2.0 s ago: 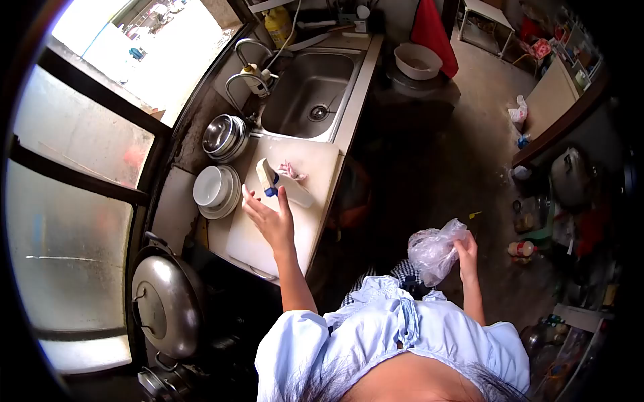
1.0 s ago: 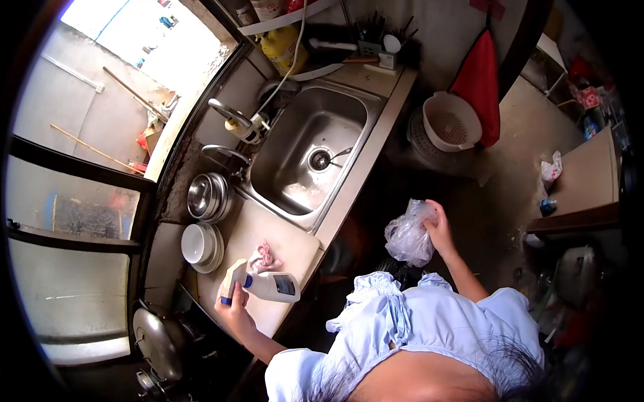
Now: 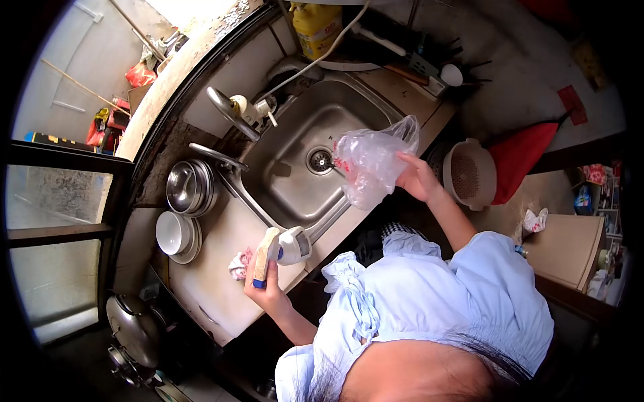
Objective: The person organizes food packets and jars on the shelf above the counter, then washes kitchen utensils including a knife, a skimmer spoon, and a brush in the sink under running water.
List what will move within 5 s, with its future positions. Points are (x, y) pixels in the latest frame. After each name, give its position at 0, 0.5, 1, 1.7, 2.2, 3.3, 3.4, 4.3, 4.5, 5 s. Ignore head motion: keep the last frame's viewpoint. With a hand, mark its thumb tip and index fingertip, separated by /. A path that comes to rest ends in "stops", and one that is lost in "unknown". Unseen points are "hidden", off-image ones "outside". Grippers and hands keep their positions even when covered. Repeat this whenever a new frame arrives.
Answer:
translucent plastic bag: (371, 163) (370, 163) (402, 174) hidden hidden (367, 37) stops
white spray bottle with blue nozzle: (286, 248) (291, 250) (295, 231) (300, 256) (305, 270) (243, 275) stops
steel skimmer spoon: (334, 168) (334, 168) (334, 168) (334, 168) (334, 168) (307, 173) (304, 185) (284, 250) (295, 251) (314, 268)
left hand: (271, 258)/(260, 247) (272, 259)/(265, 252) (281, 238)/(269, 225) (287, 267)/(274, 261) (293, 282)/(279, 277) (220, 295)/(217, 291) (222, 295)/(217, 292) (239, 301)/(237, 256) (232, 303)/(238, 259) (268, 305)/(261, 258)
right hand: (401, 151)/(386, 145) (382, 152)/(369, 154) (426, 164)/(415, 164) (354, 48)/(347, 31) (349, 63)/(339, 58) (361, 177)/(346, 158) (367, 191)/(346, 170) (376, 224)/(349, 239) (384, 229)/(355, 242) (400, 252)/(372, 255)

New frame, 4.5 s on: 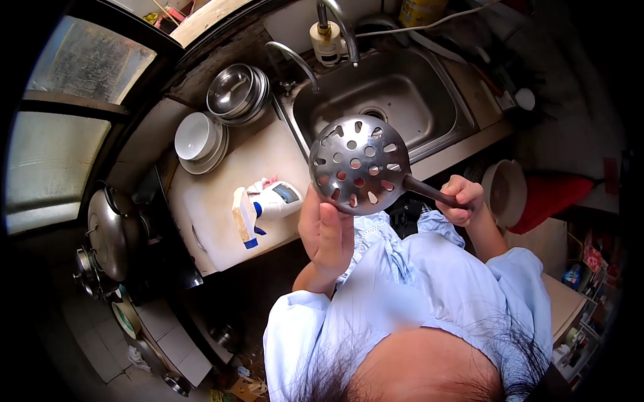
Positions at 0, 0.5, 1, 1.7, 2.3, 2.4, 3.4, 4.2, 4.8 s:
steel skimmer spoon: (394, 178) (402, 207) (357, 165) (359, 130) (354, 124) (353, 122) (344, 127) (348, 112) (351, 101)
left hand: (314, 213)/(332, 160) (349, 232)/(348, 173) (332, 135)/(336, 114) (356, 90)/(367, 97) (360, 82)/(373, 92) (359, 79)/(368, 89) (342, 109)/(355, 115) (339, 116)/(341, 117) (346, 86)/(350, 107)
right hand: (462, 196)/(434, 198) (469, 224)/(446, 217) (429, 225)/(417, 193) (350, 74)/(344, 71) (352, 79)/(343, 74) (348, 77)/(341, 73) (339, 94)/(337, 88) (326, 102)/(324, 104) (366, 85)/(355, 90)

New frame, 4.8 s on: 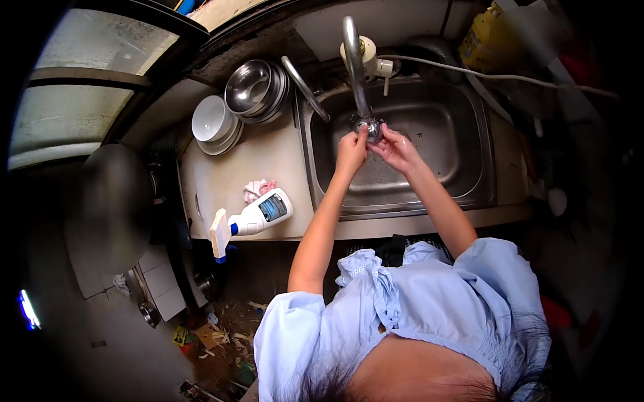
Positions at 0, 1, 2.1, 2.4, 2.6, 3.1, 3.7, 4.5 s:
steel skimmer spoon: (366, 134) (307, 195) (388, 111) (385, 119) (381, 126) (346, 155) (346, 156) (373, 136)
left hand: (362, 120)/(361, 143) (358, 142)/(354, 148) (374, 124)/(370, 139) (374, 127)/(375, 139) (377, 125)/(383, 139) (351, 152)/(342, 154) (347, 158)/(344, 163) (370, 135)/(374, 119)
right hand: (384, 124)/(371, 126) (342, 121)/(347, 132) (428, 94)/(420, 91) (421, 105)/(415, 104) (403, 115)/(393, 111) (361, 142)/(362, 128) (342, 129)/(344, 125) (397, 110)/(384, 118)

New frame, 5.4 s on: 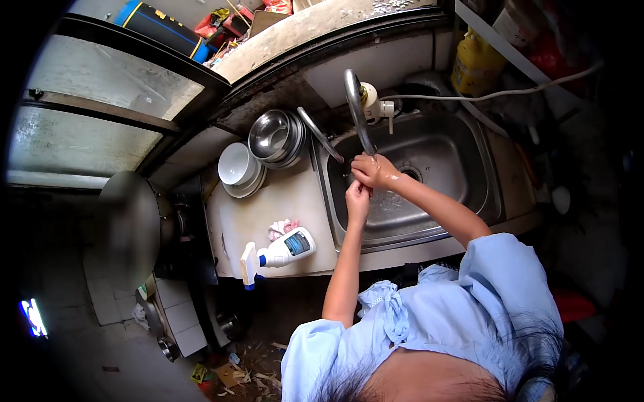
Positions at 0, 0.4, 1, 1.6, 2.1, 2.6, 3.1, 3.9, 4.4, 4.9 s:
steel skimmer spoon: (388, 172) (388, 172) (404, 152) (389, 175) (374, 194) (389, 163) (380, 182) (379, 183) (381, 178) (374, 183)
left hand: (371, 179)/(373, 186) (380, 171)/(384, 179) (394, 160)/(395, 173) (388, 166)/(393, 181) (383, 178)/(385, 188) (383, 150)/(387, 168) (380, 180)/(391, 183) (361, 176)/(367, 172) (396, 146)/(399, 141) (376, 180)/(377, 189)
right hand: (358, 167)/(361, 165) (403, 152)/(387, 156) (426, 129)/(406, 132) (411, 145)/(398, 149) (365, 152)/(366, 159) (405, 140)/(379, 147) (400, 151)/(386, 151) (395, 155)/(386, 151) (387, 162)/(381, 155) (392, 162)/(384, 159)

